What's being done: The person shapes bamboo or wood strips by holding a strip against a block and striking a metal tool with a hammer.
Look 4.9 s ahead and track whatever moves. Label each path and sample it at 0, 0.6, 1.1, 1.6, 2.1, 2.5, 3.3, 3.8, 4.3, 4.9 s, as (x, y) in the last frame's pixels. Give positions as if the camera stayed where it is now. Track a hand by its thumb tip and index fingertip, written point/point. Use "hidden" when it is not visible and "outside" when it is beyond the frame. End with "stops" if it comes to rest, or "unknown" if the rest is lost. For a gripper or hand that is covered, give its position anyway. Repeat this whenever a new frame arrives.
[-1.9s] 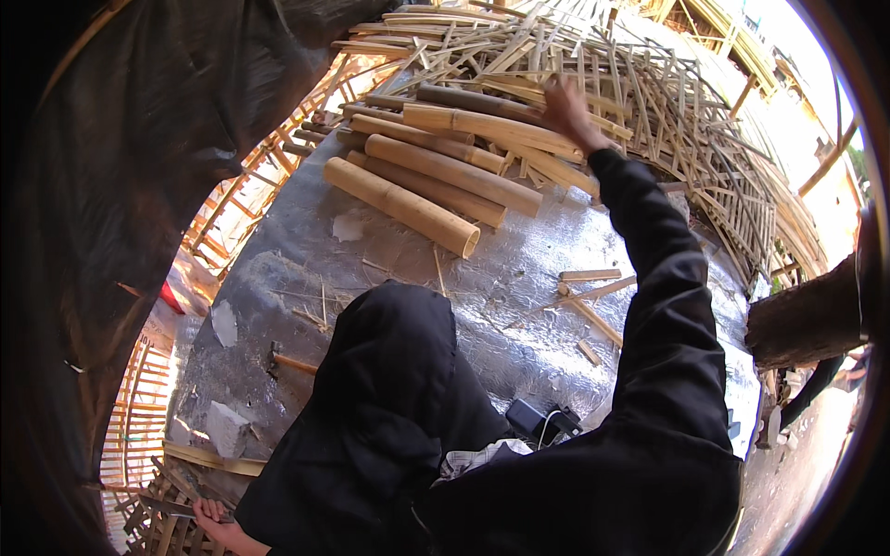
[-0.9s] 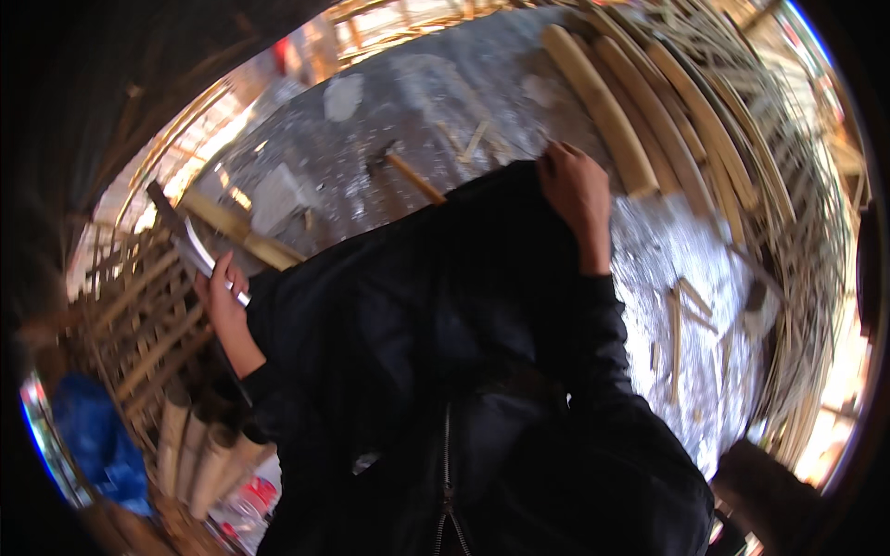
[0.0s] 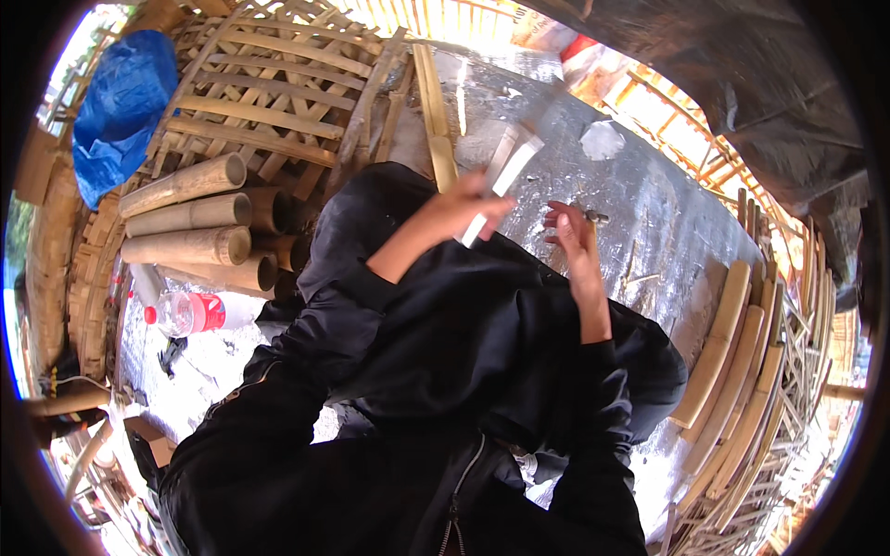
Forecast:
metal-handled knife: (515, 156) (562, 232) (573, 231) (582, 231) (596, 258) (739, 191) (715, 121) (723, 125) (749, 163) (725, 190)
split bamboo piece: (435, 118) (435, 118) (435, 126) (498, 49) (616, 112) (631, 110) (628, 113) (633, 123) (634, 133) (653, 117)
left hand: (514, 205)/(507, 208) (401, 93)/(390, 102) (422, 111)/(422, 115) (476, 36)/(474, 25) (572, 151)/(572, 144) (571, 160)/(576, 150) (570, 163)/(568, 154) (573, 164)/(569, 158) (573, 175)/(568, 168) (677, 114)/(668, 80)
right hand: (566, 220)/(552, 213) (545, 235)/(548, 239) (553, 238)/(561, 244) (564, 238)/(569, 239) (590, 272)/(597, 262) (724, 246)/(736, 213) (723, 168)/(716, 148) (717, 182)/(740, 164) (751, 226)/(759, 207) (714, 272)/(739, 242)

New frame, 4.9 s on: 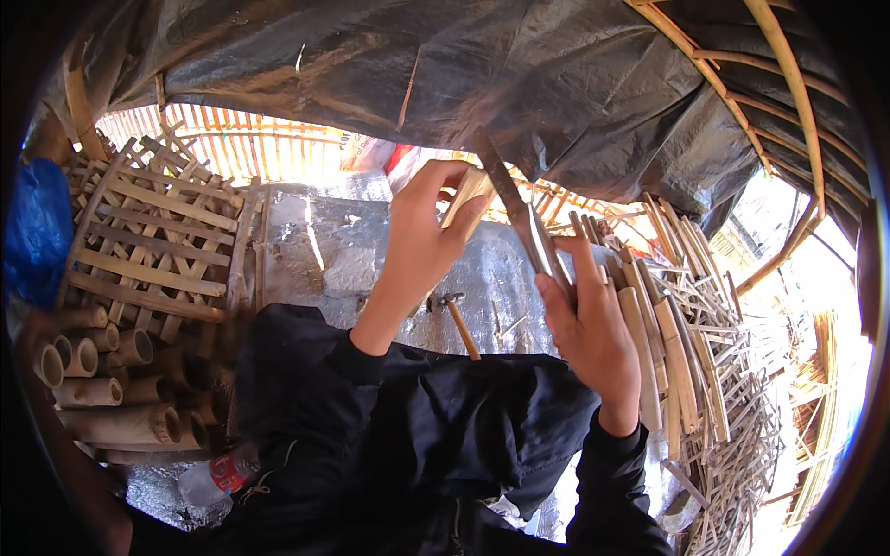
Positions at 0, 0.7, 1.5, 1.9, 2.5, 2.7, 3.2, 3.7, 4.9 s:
metal-handled knife: (528, 229) (505, 247) (501, 286) (493, 287) (483, 285) (480, 287) (492, 283) (505, 296) (514, 299)
split bamboo piece: (466, 206) (450, 221) (450, 227) (452, 227) (446, 239) (446, 238) (450, 235) (465, 238) (470, 235)
left hand: (481, 197)/(469, 176) (440, 202)/(428, 197) (438, 202)/(429, 193) (444, 205)/(435, 201) (436, 203)/(428, 194) (435, 204)/(428, 196) (445, 199)/(435, 194) (456, 211)/(453, 201) (461, 212)/(455, 203)
right hand: (544, 282)/(554, 255) (521, 316)/(525, 295) (511, 350)/(523, 322) (502, 352)/(521, 320) (493, 344)/(510, 313) (485, 348)/(501, 317) (510, 342)/(501, 325) (532, 348)/(507, 336) (499, 342)/(523, 311)

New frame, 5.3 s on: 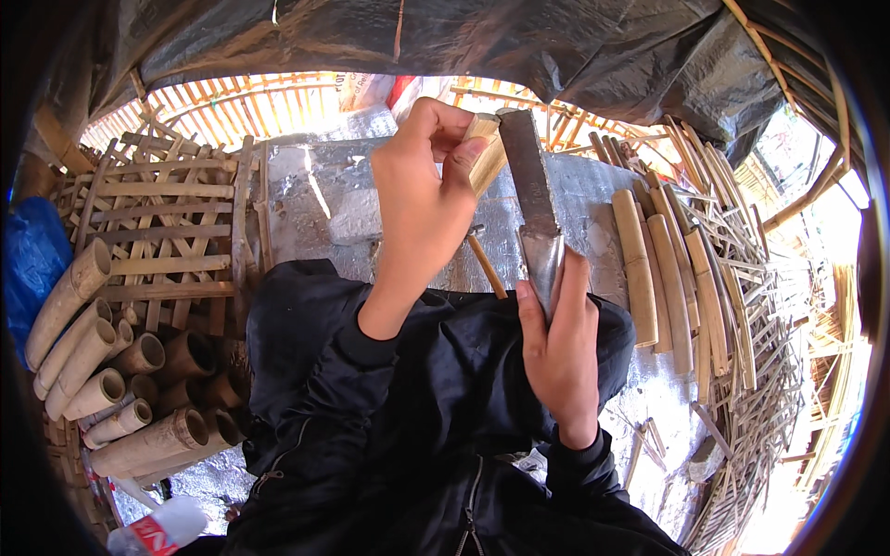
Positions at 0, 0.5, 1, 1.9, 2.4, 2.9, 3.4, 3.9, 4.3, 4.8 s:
metal-handled knife: (541, 236) (531, 214) (517, 190) (465, 174) (372, 240) (337, 239) (298, 190) (367, 220) (368, 162) (388, 128)
split bamboo piece: (487, 161) (484, 164) (466, 177) (444, 154) (400, 164) (380, 172) (361, 184) (403, 155) (424, 161) (427, 164)
left hand: (474, 141)/(463, 130) (468, 138)/(459, 133) (459, 131)/(446, 117) (432, 220)/(420, 211) (400, 260)/(396, 263) (362, 264)/(335, 261) (291, 199)/(281, 183) (371, 256)/(347, 259) (319, 180)/(299, 173) (308, 111)/(314, 98)
right hand: (525, 285)/(554, 245) (523, 260)/(546, 224) (521, 258)/(546, 230) (467, 235)/(483, 209) (447, 262)/(449, 224) (407, 224)/(411, 195) (404, 238)/(399, 208) (420, 216)/(425, 193) (438, 222)/(428, 194) (436, 219)/(431, 195)

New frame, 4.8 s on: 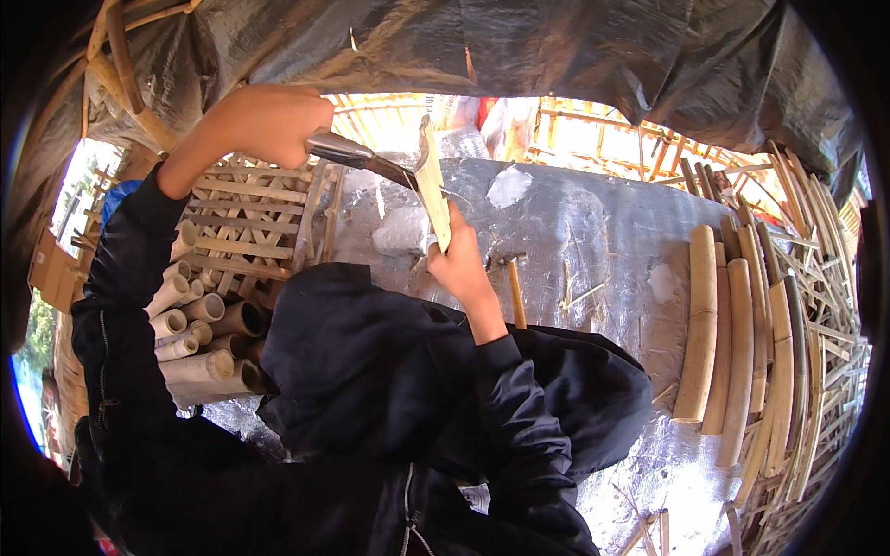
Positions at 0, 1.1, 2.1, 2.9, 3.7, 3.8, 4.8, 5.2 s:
metal-handled knife: (364, 158) (406, 181) (421, 161) (423, 151) (421, 166) (410, 170) (440, 166) (436, 180)
split bamboo piece: (432, 188) (454, 195) (472, 190) (466, 197) (472, 201) (432, 225) (486, 194) (458, 209)
left hand: (288, 153)/(299, 141) (357, 192)/(364, 181) (365, 154)/(376, 147) (357, 114)/(370, 111) (346, 153)/(348, 148) (353, 125)/(362, 121) (355, 143)/(365, 140) (378, 168)/(394, 168)
right hand: (440, 241)/(436, 217) (448, 245)/(451, 216) (454, 240)/(458, 216) (449, 244)/(456, 218) (453, 245)/(462, 217) (437, 250)/(440, 219) (455, 242)/(463, 223) (444, 248)/(450, 218)

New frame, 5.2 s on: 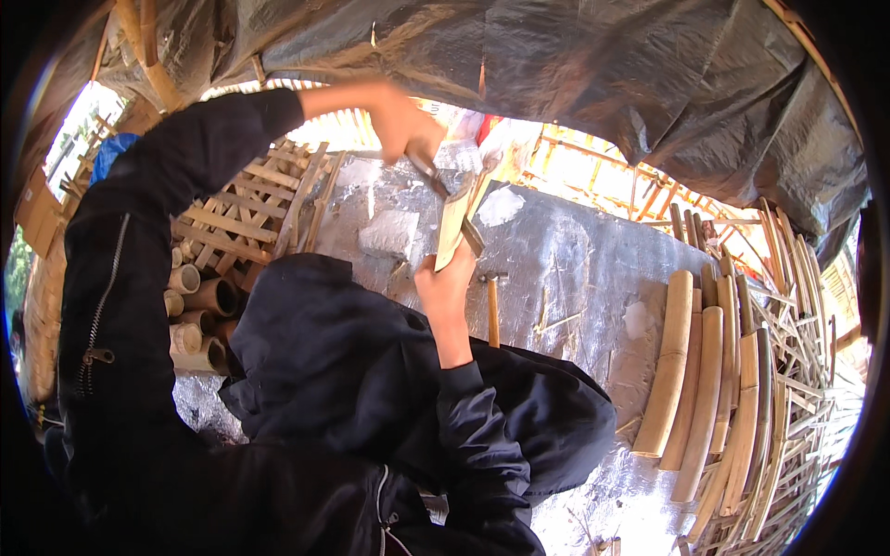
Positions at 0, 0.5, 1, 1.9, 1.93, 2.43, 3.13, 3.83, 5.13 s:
metal-handled knife: (439, 188) (466, 205) (423, 180) (364, 174) (375, 172) (430, 216) (440, 157) (416, 130) (423, 148)
split bamboo piece: (456, 220) (511, 209) (403, 233) (378, 231) (385, 230) (435, 216) (470, 192) (436, 165) (440, 167)
wooden-handled hammer: (494, 307) (494, 307) (494, 307) (494, 307) (494, 307) (494, 307) (505, 298) (514, 291) (470, 169)
left hand: (385, 165)/(400, 168) (387, 221)/(382, 217) (415, 155)/(427, 158) (313, 140)/(334, 138) (331, 135)/(350, 133) (412, 244)/(427, 232) (372, 172)/(387, 158) (380, 156)/(392, 134) (378, 150)/(388, 140)
right hand: (436, 256)/(446, 227) (465, 253)/(481, 232) (414, 265)/(424, 236) (392, 268)/(409, 247) (395, 266)/(412, 246) (425, 253)/(438, 228) (445, 233)/(463, 204) (517, 318)/(524, 314) (491, 212)/(509, 228)

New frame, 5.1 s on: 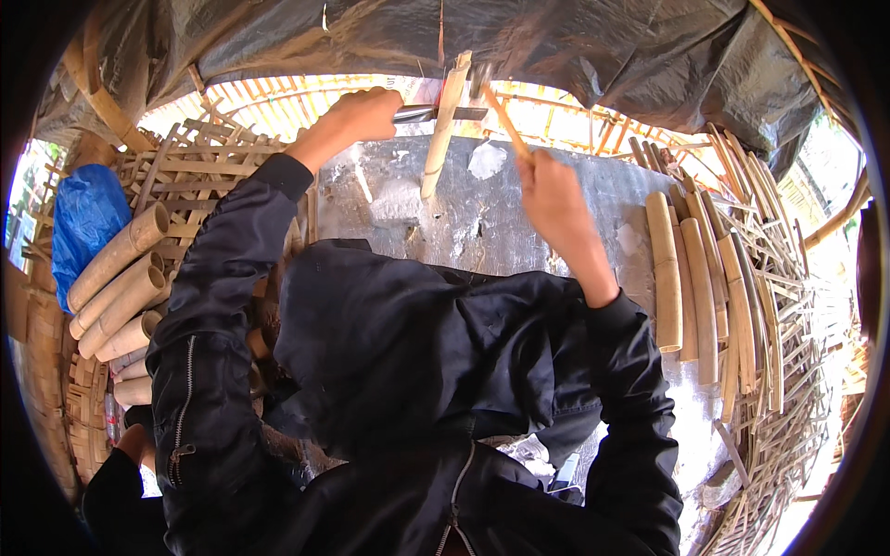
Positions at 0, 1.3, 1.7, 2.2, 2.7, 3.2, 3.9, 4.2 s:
metal-handled knife: (424, 113) (407, 106) (399, 108) (419, 114) stops
split bamboo piece: (444, 128) (425, 113) (416, 114) (438, 114) (431, 109) (443, 108) (437, 110) (435, 108)
wooden-handled hammer: (506, 122) (546, 54) (493, 73) (497, 100) (481, 188) (490, 121) (513, 87) (484, 142)
left hand: (382, 120)/(386, 110) (367, 122)/(372, 113) (359, 126)/(365, 117) (377, 128)/(380, 119) (372, 123)/(378, 115) (384, 127)/(390, 119) (381, 134)/(386, 125) (376, 131)/(381, 122)
right hand: (526, 156)/(538, 168) (519, 111)/(531, 122) (508, 123)/(528, 134) (509, 139)/(523, 144) (497, 195)/(508, 200) (508, 160)/(519, 160) (519, 134)/(533, 147) (497, 171)/(509, 176)

